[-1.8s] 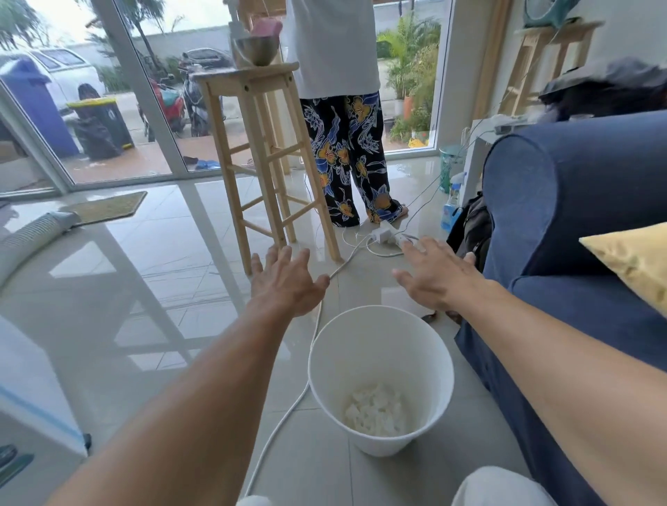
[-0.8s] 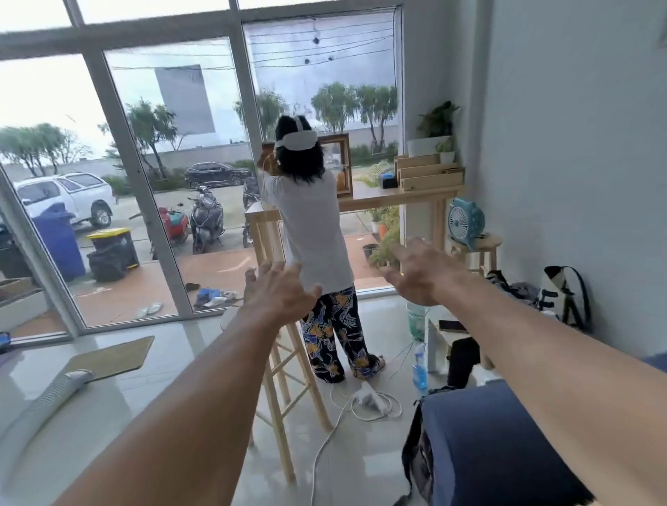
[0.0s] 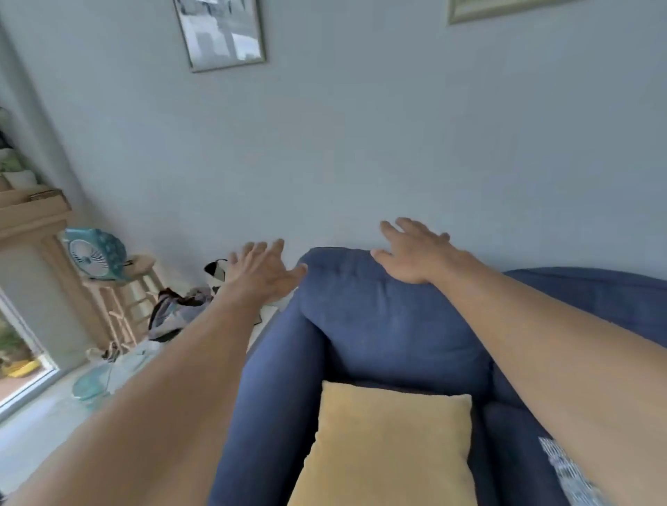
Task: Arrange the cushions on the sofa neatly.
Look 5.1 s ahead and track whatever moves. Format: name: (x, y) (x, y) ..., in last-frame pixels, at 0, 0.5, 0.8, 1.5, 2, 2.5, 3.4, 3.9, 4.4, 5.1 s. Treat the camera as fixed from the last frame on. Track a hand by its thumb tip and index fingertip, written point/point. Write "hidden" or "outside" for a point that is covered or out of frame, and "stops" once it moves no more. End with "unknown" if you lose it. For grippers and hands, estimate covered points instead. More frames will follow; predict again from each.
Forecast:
yellow cushion: (391, 454) (391, 454) (391, 454) (387, 433) (390, 463) (395, 376) (394, 334) (396, 334) (397, 344) (406, 348)
left hand: (302, 263)/(279, 240) (364, 258)/(345, 244) (365, 334)/(351, 331) (348, 390)/(321, 407) (357, 411)/(342, 425) (365, 349)/(354, 357) (346, 293)/(338, 301) (388, 312)/(382, 296) (383, 321)/(373, 302) (433, 313)/(427, 289)
right hand: (377, 246)/(383, 223) (421, 244)/(430, 229) (439, 310)/(451, 301) (423, 416)/(469, 434) (427, 438)/(449, 451) (433, 378)/(452, 383) (469, 305)/(476, 316) (414, 316)/(430, 299) (420, 329)/(438, 311) (482, 323)/(503, 300)

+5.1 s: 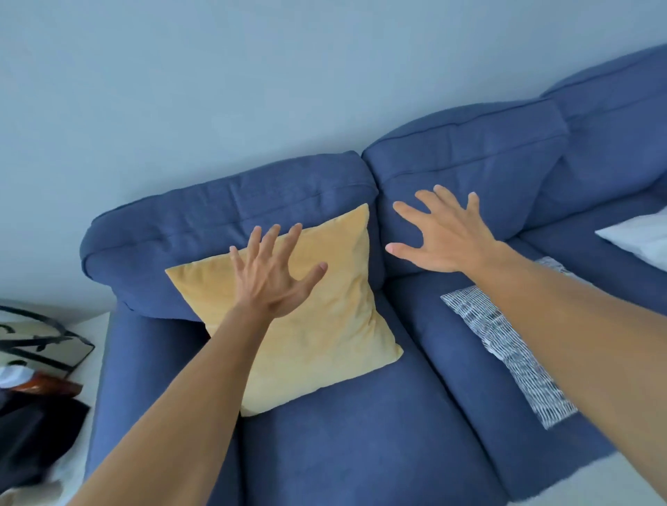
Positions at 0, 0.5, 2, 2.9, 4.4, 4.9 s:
grey and white patterned cushion: (521, 349) (521, 349) (527, 354) (478, 234) (476, 239) (465, 249)
left hand: (324, 263)/(297, 224) (560, 290)/(501, 230) (502, 299)/(469, 328) (483, 220)/(461, 223) (492, 217)/(466, 193) (510, 219)/(480, 191)
right hand: (389, 243)/(397, 198) (646, 270)/(652, 208) (568, 277)/(586, 273) (542, 206)/(542, 197) (516, 209)/(507, 182) (530, 207)/(526, 173)

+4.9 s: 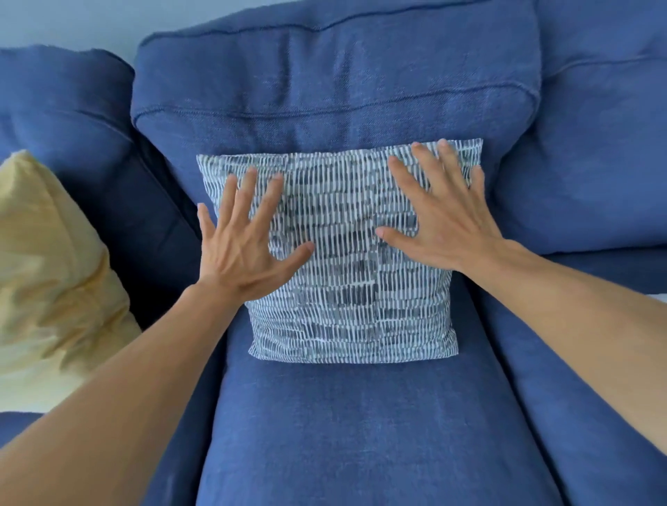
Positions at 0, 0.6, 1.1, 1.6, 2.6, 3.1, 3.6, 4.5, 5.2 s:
white cushion: (659, 298) (659, 298) (659, 298) (659, 298) (659, 298) outside outside (624, 241) (623, 234)
left hand: (313, 241)/(277, 171) (363, 235)/outside unknown
right hand: (378, 226)/(395, 153) (549, 190)/outside unknown

